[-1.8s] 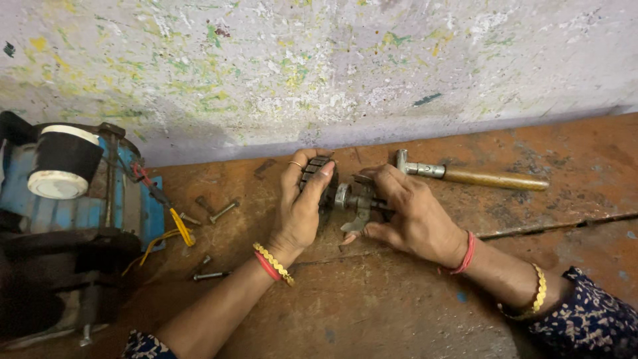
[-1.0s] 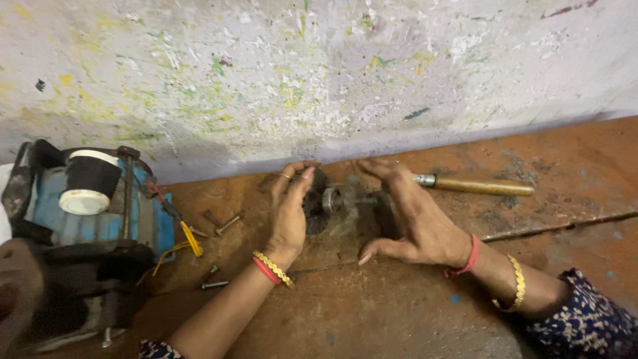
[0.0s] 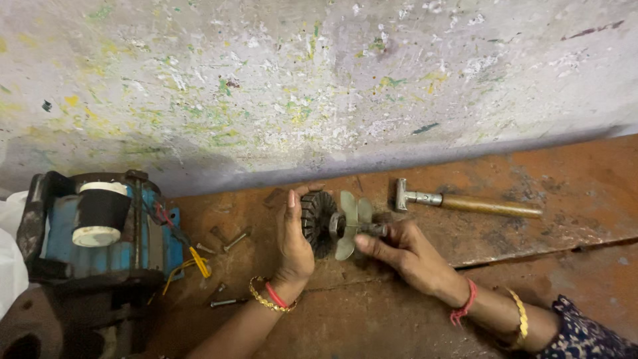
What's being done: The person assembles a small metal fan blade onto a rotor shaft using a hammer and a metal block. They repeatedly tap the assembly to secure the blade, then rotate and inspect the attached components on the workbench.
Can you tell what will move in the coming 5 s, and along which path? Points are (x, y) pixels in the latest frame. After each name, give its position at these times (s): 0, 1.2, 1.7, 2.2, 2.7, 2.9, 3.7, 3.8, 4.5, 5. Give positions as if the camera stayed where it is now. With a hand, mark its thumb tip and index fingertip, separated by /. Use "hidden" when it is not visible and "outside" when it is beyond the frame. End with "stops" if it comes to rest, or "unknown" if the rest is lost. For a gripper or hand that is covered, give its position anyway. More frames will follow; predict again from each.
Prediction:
small metal fan blade: (353, 226) (348, 230) (350, 231) (359, 233) (355, 235) (355, 234) (343, 237) (342, 240) (351, 233) (346, 235)
left hand: (286, 197)/(317, 191) (296, 203)/(311, 191) (294, 198)/(319, 192) (304, 203)/(325, 193) (306, 206)/(312, 186) (305, 199)/(327, 193) (293, 192)/(316, 189) stops
right hand: (359, 250)/(367, 255) (362, 268)/(359, 211) (359, 266)/(384, 200) (361, 263)/(381, 194) (363, 276)/(360, 206) (358, 274)/(372, 213) (363, 271)/(343, 216) (357, 264)/(329, 213) (360, 253)/(376, 202) (350, 265)/(372, 198)

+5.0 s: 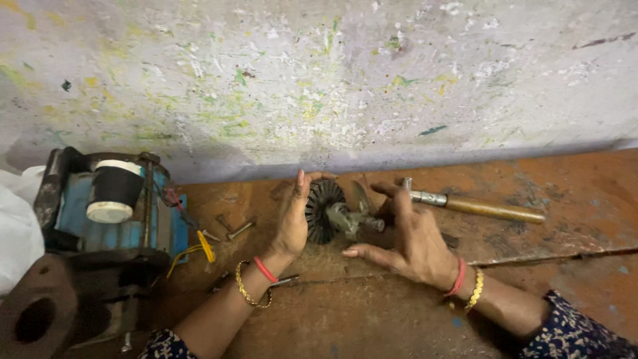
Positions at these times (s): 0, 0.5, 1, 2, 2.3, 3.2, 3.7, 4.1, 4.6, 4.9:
small metal fan blade: (351, 217) (347, 219) (356, 220) (358, 217) (359, 218) (363, 228) (366, 230) (365, 220) (367, 217) (372, 231)
left hand: (297, 175)/(332, 180) (297, 173)/(330, 179) (296, 171)/(332, 178) (305, 177)/(329, 176) (309, 177)/(335, 181) (310, 176)/(338, 181) (313, 176)/(339, 183) (308, 176)/(336, 181) (304, 174)/(332, 179) (308, 178)/(334, 184)
right hand: (354, 246)/(378, 183) (355, 264)/(365, 181) (355, 250)/(367, 224) (347, 246)/(361, 208) (349, 246)/(362, 212) (362, 251)/(372, 210) (365, 255)/(369, 197) (356, 246)/(368, 201) (366, 249)/(388, 226) (374, 254)/(375, 205)

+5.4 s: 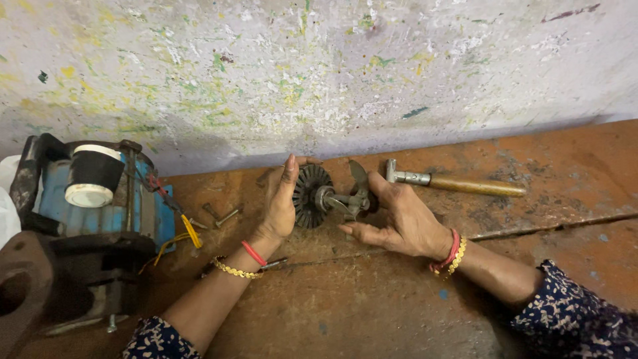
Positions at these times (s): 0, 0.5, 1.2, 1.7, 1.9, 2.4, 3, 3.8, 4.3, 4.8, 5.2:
small metal fan blade: (355, 200) (354, 199) (351, 197) (351, 196) (353, 198) (365, 196) (369, 199) (370, 201) (371, 201) (374, 201) (383, 189)
left hand: (289, 163)/(308, 174) (288, 161)/(314, 169) (281, 168)/(306, 165) (285, 165)/(308, 160) (285, 169)/(308, 164) (314, 187)/(312, 153) (325, 180)/(321, 163) (323, 180)/(322, 167) (322, 179)/(323, 166) (318, 179)/(319, 166) (313, 178)/(313, 164)
right hand: (351, 230)/(373, 202) (350, 226)/(367, 197) (347, 223)/(355, 192) (348, 222)/(353, 184) (346, 226)/(354, 185) (347, 216)/(367, 153) (360, 217)/(364, 165) (365, 221)/(367, 176) (365, 219)/(371, 181) (365, 224)/(366, 180) (376, 205)/(380, 169)

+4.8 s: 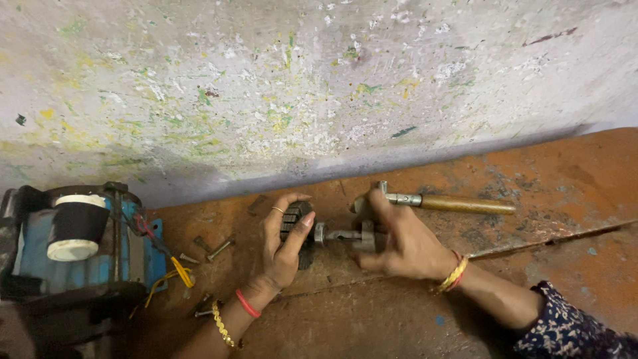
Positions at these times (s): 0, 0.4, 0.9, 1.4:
small metal fan blade: (366, 233) (375, 219) (374, 228) (367, 242)
right hand: (358, 258)/(357, 211) (369, 236)/(370, 198) (374, 251)/(353, 199) (356, 274)/(343, 220)

